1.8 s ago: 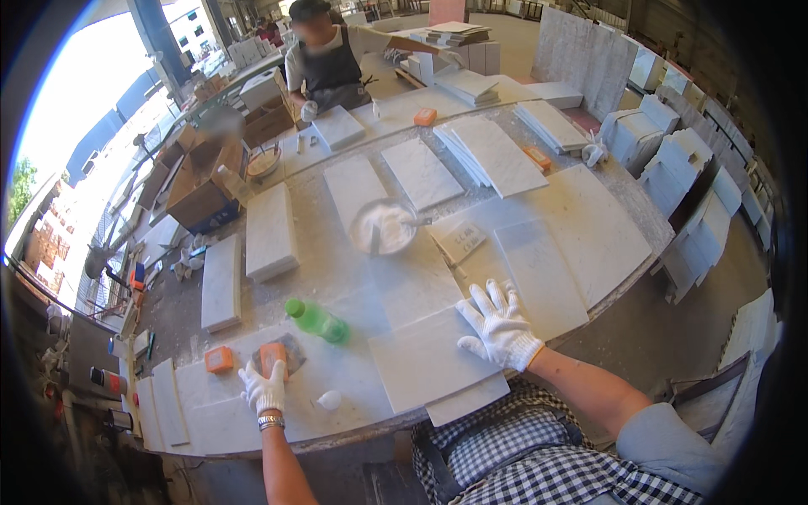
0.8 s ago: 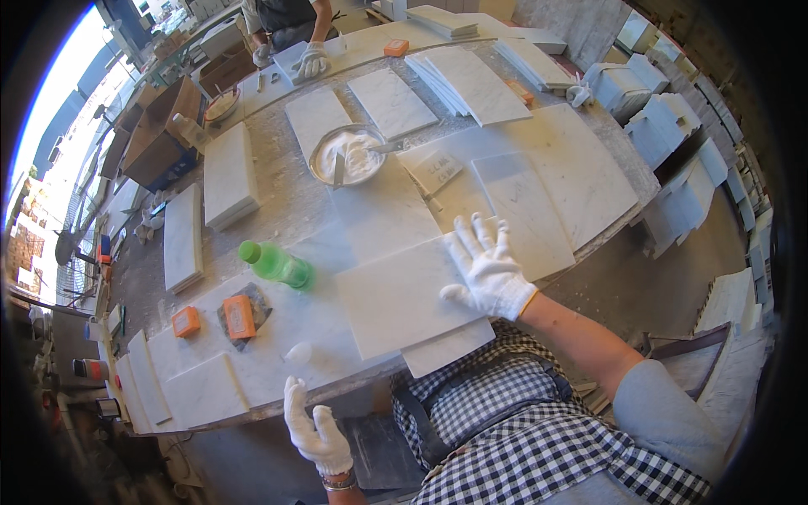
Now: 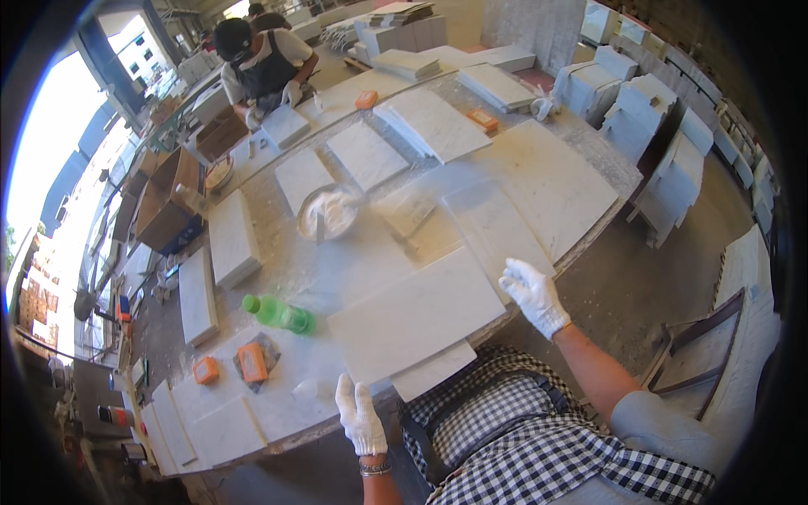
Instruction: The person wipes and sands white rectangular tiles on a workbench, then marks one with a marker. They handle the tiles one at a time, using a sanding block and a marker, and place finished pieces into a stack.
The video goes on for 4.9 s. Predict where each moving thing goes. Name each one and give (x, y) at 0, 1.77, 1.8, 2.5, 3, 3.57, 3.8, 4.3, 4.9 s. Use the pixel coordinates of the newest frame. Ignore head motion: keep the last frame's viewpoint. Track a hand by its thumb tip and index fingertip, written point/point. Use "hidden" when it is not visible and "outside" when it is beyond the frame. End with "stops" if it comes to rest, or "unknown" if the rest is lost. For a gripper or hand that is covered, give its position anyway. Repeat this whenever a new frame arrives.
white marble tile: (417, 316) (417, 316) (417, 316) (432, 348) (438, 351) (434, 336) (419, 345) (428, 348) (427, 338)
white and silver marker: (403, 241) (403, 241) (403, 241) (403, 241) (403, 241) (403, 241) (403, 241) (406, 246) (427, 217)
left hand: (359, 388)/(344, 380) (358, 420)/(393, 407) (359, 420)/(394, 408) (370, 429)/(406, 415) (362, 422)/(396, 417) (369, 402)/(385, 400) (375, 401)/(389, 401) (365, 414)/(381, 416) (362, 432)/(385, 426)
right hand: (502, 282)/(508, 265) (537, 301)/(547, 278) (532, 307)/(541, 283) (417, 348)/(414, 295) (471, 290)/(477, 254) (487, 293)/(494, 262) (451, 337)/(448, 285) (417, 279)/(417, 255) (444, 244)/(437, 229)

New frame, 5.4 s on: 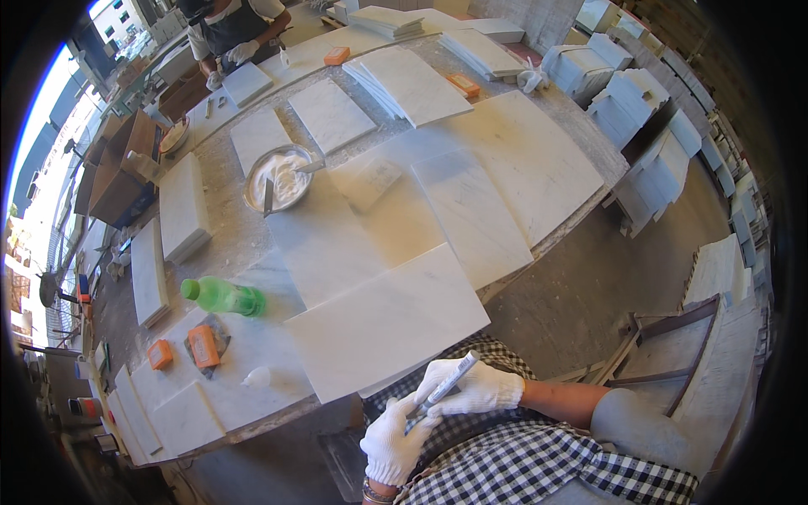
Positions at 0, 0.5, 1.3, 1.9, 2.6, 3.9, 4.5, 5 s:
white and silver marker: (443, 390) (439, 398) (428, 315) (424, 322) (432, 306) (428, 310) (440, 318) (433, 352)
small marker cap: (412, 422) (415, 430) (409, 404) (412, 390) (417, 360) (415, 371) (408, 388) (423, 390)
left hand: (439, 419)/(417, 397) (435, 427)/(419, 419) (421, 406)/(402, 396) (420, 394)/(402, 388) (422, 367)/(404, 363) (424, 372)/(406, 375) (422, 395)/(413, 379) (430, 394)/(417, 384)
right hand: (432, 412)/(416, 398) (428, 423)/(420, 415) (402, 333)/(401, 316) (400, 341)/(397, 321) (405, 320)/(404, 303) (400, 329)/(398, 310) (417, 334)/(417, 331) (413, 382)/(409, 374)

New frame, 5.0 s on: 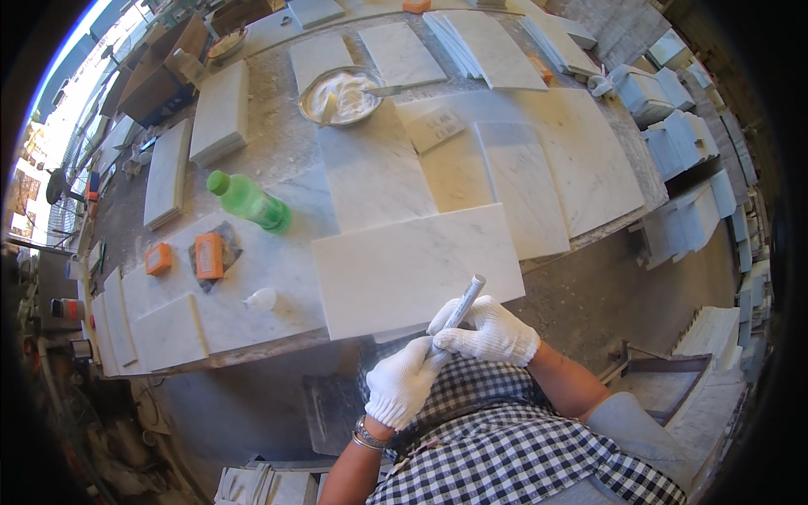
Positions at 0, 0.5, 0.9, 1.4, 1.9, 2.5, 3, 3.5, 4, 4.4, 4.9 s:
white marble tile: (418, 271) (418, 271) (418, 271) (418, 271) (418, 271) (415, 263) (473, 313) (519, 300) (577, 200) (566, 187) (565, 187)
white and silver marker: (460, 312) (463, 300) (482, 151) (420, 172) stops
small marker cap: (437, 350) (437, 338) (481, 190) hidden hidden hidden hidden hidden (437, 193) stops
left hand: (444, 356)/(432, 343) (448, 342)/(433, 332) (388, 352)/(388, 345) (301, 343)/(329, 338) (295, 346)/(328, 339) (319, 309)/(330, 305) (335, 315)/(350, 300) (427, 261)/(431, 265) (548, 262)/(522, 213) (557, 288)/(534, 239) (548, 280)/(537, 232)
right hand: (436, 338)/(432, 329) (439, 318)/(438, 322) (472, 156)/(489, 175) (389, 293)/(402, 232) (455, 220)/(479, 180) (480, 246)/(483, 241) (548, 287)/(526, 282) (540, 300)/(531, 291) (595, 219)/(594, 215) (589, 209)/(591, 208) (590, 209)/(592, 210)

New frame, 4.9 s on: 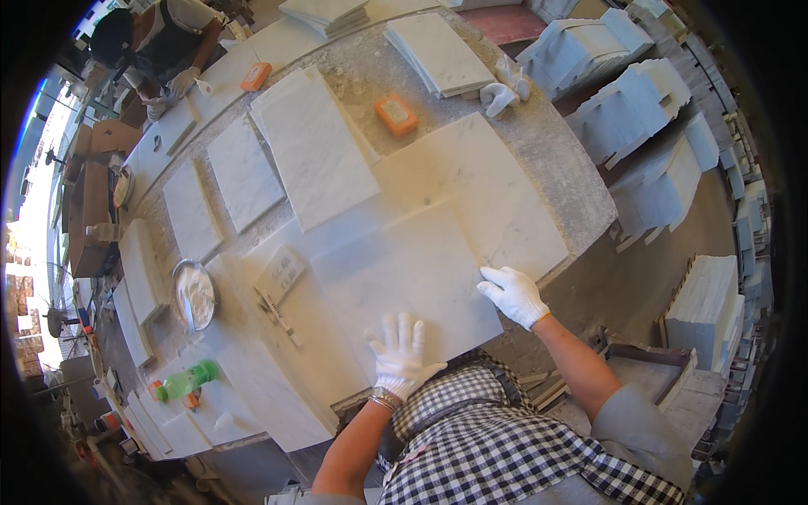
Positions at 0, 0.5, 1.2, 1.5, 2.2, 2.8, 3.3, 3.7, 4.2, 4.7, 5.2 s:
white marble tile: (442, 278) (439, 276) (441, 275) (438, 277) (442, 273) (583, 199) stops
white marble tile: (316, 148) (316, 148) (316, 148) (316, 148) (316, 148) (316, 148) (316, 148) (316, 148) (306, 137) (483, 205) (446, 275)
left hand: (440, 366)/(419, 325) (440, 359)/(425, 326) (403, 339)/(377, 315) (383, 330)/(351, 313) (381, 331)/(348, 315) (365, 336)/(332, 323) (371, 328)/(335, 325) (380, 323)/(344, 320) (390, 319)/(353, 315) (390, 322)/(353, 318) (387, 326)/(350, 324)
right hand: (483, 287)/(492, 279) (481, 332)/(490, 295) (489, 324)/(497, 299) (491, 320)/(501, 302) (473, 278)/(478, 291) (597, 205)/(597, 221) (608, 192)/(608, 196) (426, 187)/(418, 189) (337, 140)/(341, 150) (509, 219)/(503, 200) (466, 282)/(463, 277)

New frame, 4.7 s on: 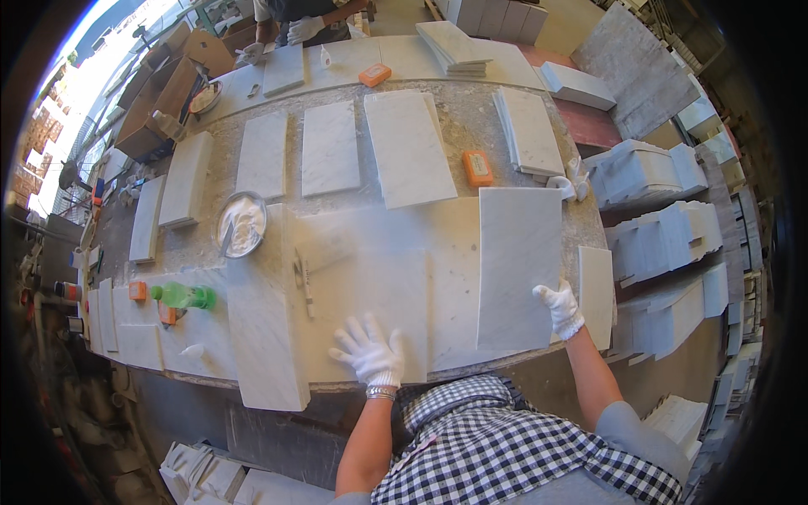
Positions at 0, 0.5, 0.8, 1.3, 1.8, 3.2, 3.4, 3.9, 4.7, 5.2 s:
white marble tile: (519, 268) (461, 314) (457, 312) (456, 312) (463, 305) (466, 307) (471, 309) (465, 305) (459, 304) (450, 300)
left hand: (395, 335)/(364, 317) (390, 337)/(359, 321) (392, 336)/(360, 320) (392, 334)/(361, 319) (402, 343)/(375, 322) (442, 382)/(447, 349) (441, 384)/(441, 347) (433, 372)/(426, 339) (380, 375)/(354, 351) (397, 348)/(361, 325)
right hand: (533, 288)/(533, 272) (474, 327)/(472, 323) (471, 328)/(494, 339) (491, 312)/(504, 319) (496, 310)/(498, 307) (497, 327)/(505, 320) (503, 332)/(510, 323) (508, 346)/(517, 336) (512, 347)/(522, 334) (475, 344)/(482, 326)

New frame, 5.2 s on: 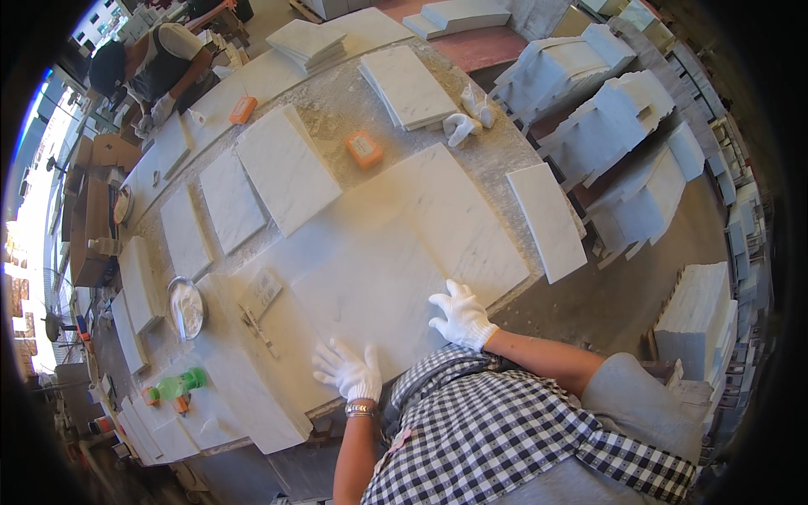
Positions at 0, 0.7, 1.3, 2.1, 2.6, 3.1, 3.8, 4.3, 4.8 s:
white marble tile: (548, 221) (548, 221) (566, 215) (585, 208) (578, 205) (583, 202) (558, 215) (550, 219) (535, 211)
white marble tile: (396, 285) (407, 287) (534, 238) (536, 224) (536, 224) (536, 224) hidden hidden hidden
left hand: (370, 349)/(328, 342) (356, 351)/(315, 344) (353, 354)/(312, 347) (349, 354)/(313, 354) (341, 362)/(306, 362) (348, 359)/(315, 359) (343, 361)/(311, 356) (365, 356)/(328, 357) unknown
right hand: (436, 317)/(437, 297) (432, 272)/(434, 283) (560, 230)/(562, 251) (594, 201)/(599, 222) (583, 202)/(584, 220) (588, 202)/(589, 219) (563, 216)/(563, 230) (557, 205)/(568, 208) (360, 200)/(361, 189)

